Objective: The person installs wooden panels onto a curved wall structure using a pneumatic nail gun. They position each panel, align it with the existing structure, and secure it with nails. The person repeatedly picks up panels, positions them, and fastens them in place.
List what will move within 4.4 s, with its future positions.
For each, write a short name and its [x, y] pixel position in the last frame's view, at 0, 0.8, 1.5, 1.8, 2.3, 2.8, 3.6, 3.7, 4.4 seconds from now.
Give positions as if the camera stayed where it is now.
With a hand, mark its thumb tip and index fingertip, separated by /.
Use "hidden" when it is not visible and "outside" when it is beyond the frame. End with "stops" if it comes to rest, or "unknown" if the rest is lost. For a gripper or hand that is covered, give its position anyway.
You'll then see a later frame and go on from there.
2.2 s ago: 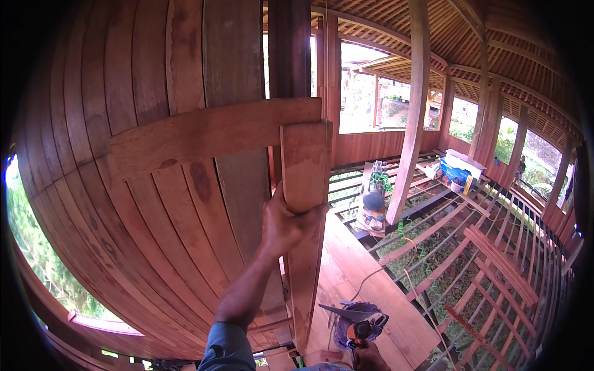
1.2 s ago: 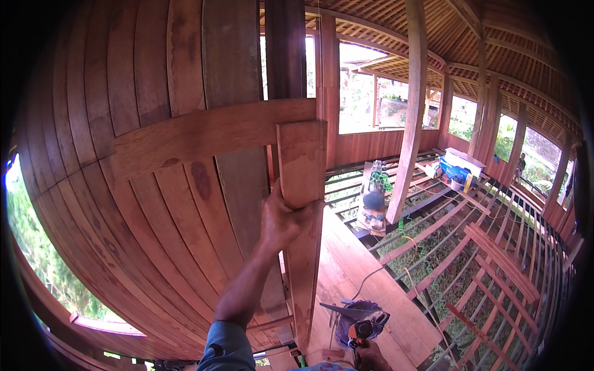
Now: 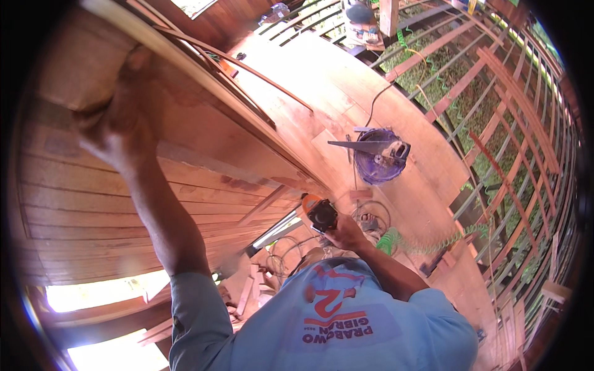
orange pneumatic nail gun: [318, 212] [299, 214] [303, 213] [328, 210] [383, 179] [462, 106] hidden hidden hidden
long reddish wooden plank: [200, 134] [187, 149] [182, 163] [194, 128] [163, 110] [172, 108] [181, 102] [175, 98] [180, 100]
left hand: [132, 61]/[122, 56] [76, 96]/[75, 86] [58, 120]/[60, 106] [104, 81]/[96, 72] [142, 54]/[121, 51] [160, 46]/[140, 40] [170, 44]/[148, 33] [167, 44]/[144, 32] [171, 41]/[143, 30]
right hand: [323, 231]/[324, 216] [303, 232]/[308, 204] [307, 232]/[311, 204] [328, 228]/[330, 206] [372, 199]/[372, 195] [422, 136]/[413, 127] unknown

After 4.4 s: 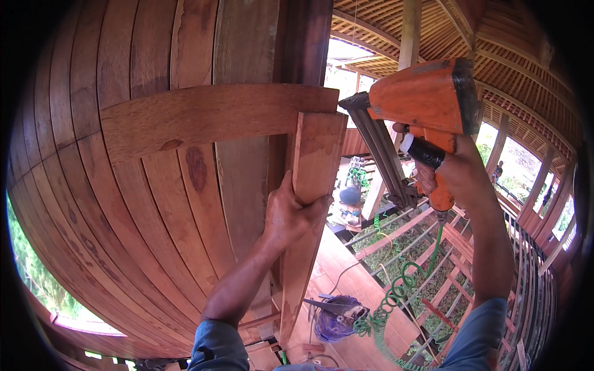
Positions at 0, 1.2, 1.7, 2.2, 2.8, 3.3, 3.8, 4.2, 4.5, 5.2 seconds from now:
orange pneumatic nail gun: [422, 113] [419, 114] [429, 124] [421, 112] [418, 119] [462, 207] [445, 229] [406, 210] [388, 206] [376, 204]
left hand: [328, 199]/[308, 174] [329, 200]/[308, 176] [329, 198]/[307, 176] [328, 200]/[307, 176] [330, 198]/[309, 179] [326, 198]/[306, 176] [312, 201]/[296, 179] [320, 200]/[304, 178] [326, 200]/[308, 177] [323, 198]/[308, 175]
right hand: [415, 145]/[404, 131] [413, 146]/[405, 135] [426, 153]/[417, 139] [413, 146]/[404, 132] [414, 155]/[407, 141] [443, 244]/[447, 214] [432, 262]/[432, 246] [393, 252]/[391, 229] [385, 243]/[392, 223] [381, 239]/[381, 224]

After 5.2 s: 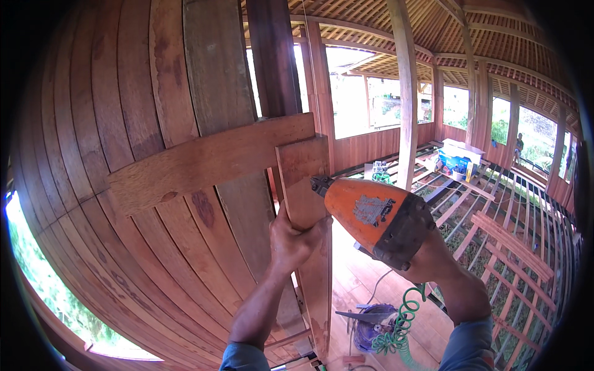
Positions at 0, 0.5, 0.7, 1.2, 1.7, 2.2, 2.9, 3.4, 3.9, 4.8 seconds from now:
orange pneumatic nail gun: [373, 219] [371, 221] [372, 220] [382, 217] [389, 187] [392, 181] [390, 184] [417, 183] [456, 219] [400, 361]
long reddish wooden plank: [313, 249] [313, 249] [313, 249] [314, 250] [314, 248] [316, 248] [315, 248] [316, 250] [318, 250] [250, 278]
left hand: [325, 218]/[308, 198] [326, 218]/[308, 195] [329, 222]/[310, 198] [327, 218]/[308, 196] [329, 218]/[311, 197] [332, 218]/[312, 201] [332, 219]/[313, 202] [332, 219]/[313, 200] [329, 218]/[311, 198] [308, 320]/[302, 315]
right hand: [384, 253]/[379, 239] [380, 255]/[375, 235] [380, 255]/[376, 236] [382, 259]/[382, 238] [403, 233]/[374, 204] [411, 232]/[380, 194] [394, 244]/[382, 212] [407, 239]/[391, 206] [436, 263]/[438, 238] outside

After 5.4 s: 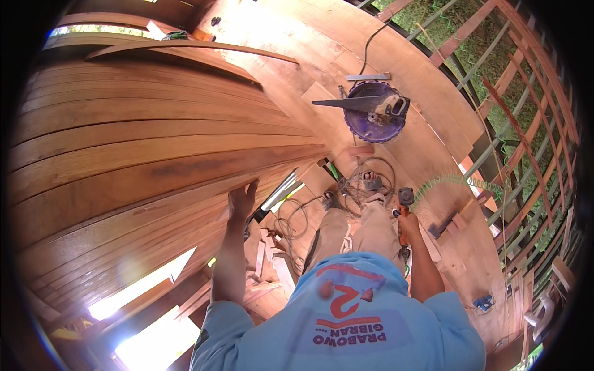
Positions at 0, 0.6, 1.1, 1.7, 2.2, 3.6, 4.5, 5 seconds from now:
orange pneumatic nail gun: [405, 204] [397, 199] [398, 204] [364, 229] [366, 245] [364, 241] [369, 234] [332, 179]
long reddish wooden plank: [176, 199] [183, 215] [186, 204] [180, 130] [188, 99] [226, 111] [222, 122] [255, 153]
left hand: [257, 183]/[252, 177] [257, 186]/[251, 181] [257, 184]/[254, 181] [263, 170]/[259, 164] [264, 168]/[261, 160] [266, 170]/[261, 162] [263, 172]/[260, 164] [257, 168]/[248, 160]
right hand: [398, 217]/[399, 220] [394, 213]/[394, 216] [396, 218]/[400, 220] [357, 241]/[364, 239] [357, 257]/[365, 254] [363, 253]/[369, 248] [365, 246]/[369, 241] [335, 193]/[334, 187]

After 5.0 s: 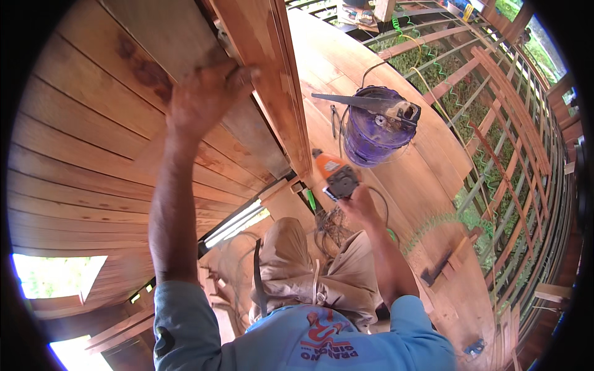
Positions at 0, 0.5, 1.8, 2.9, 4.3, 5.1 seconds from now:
orange pneumatic nail gun: [335, 176] [295, 179] [333, 158] [323, 128] [324, 120] [314, 120]
long reddish wooden plank: [260, 51] [255, 21] outside outside outside outside
left hand: [252, 80]/[239, 70] [254, 64]/[228, 66] [256, 58]/[236, 56] [261, 59]/[231, 58] [258, 54]/[222, 65] [261, 57]/[226, 61]
right hand: [338, 199]/[336, 189] [302, 192]/[300, 175] [316, 176]/[318, 172] [311, 154]/[308, 136] [311, 146]/[310, 142] [307, 147]/[307, 155]

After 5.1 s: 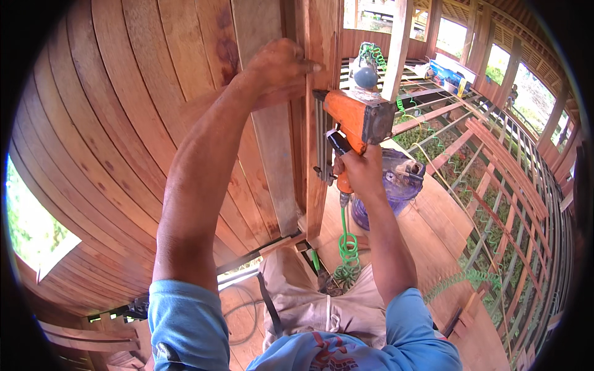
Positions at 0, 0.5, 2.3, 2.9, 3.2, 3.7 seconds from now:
orange pneumatic nail gun: [351, 125] [351, 123] [348, 263] [334, 260] [325, 256] [321, 260]
long reddish wooden plank: [322, 45] [321, 42] hidden [285, 127] [278, 131] [296, 156]
right hand: [342, 152]/[340, 160] [341, 149]/[335, 132] [341, 268]/[342, 267] [329, 266]/[328, 267] [323, 262]/[321, 261] [316, 265]/[314, 265]

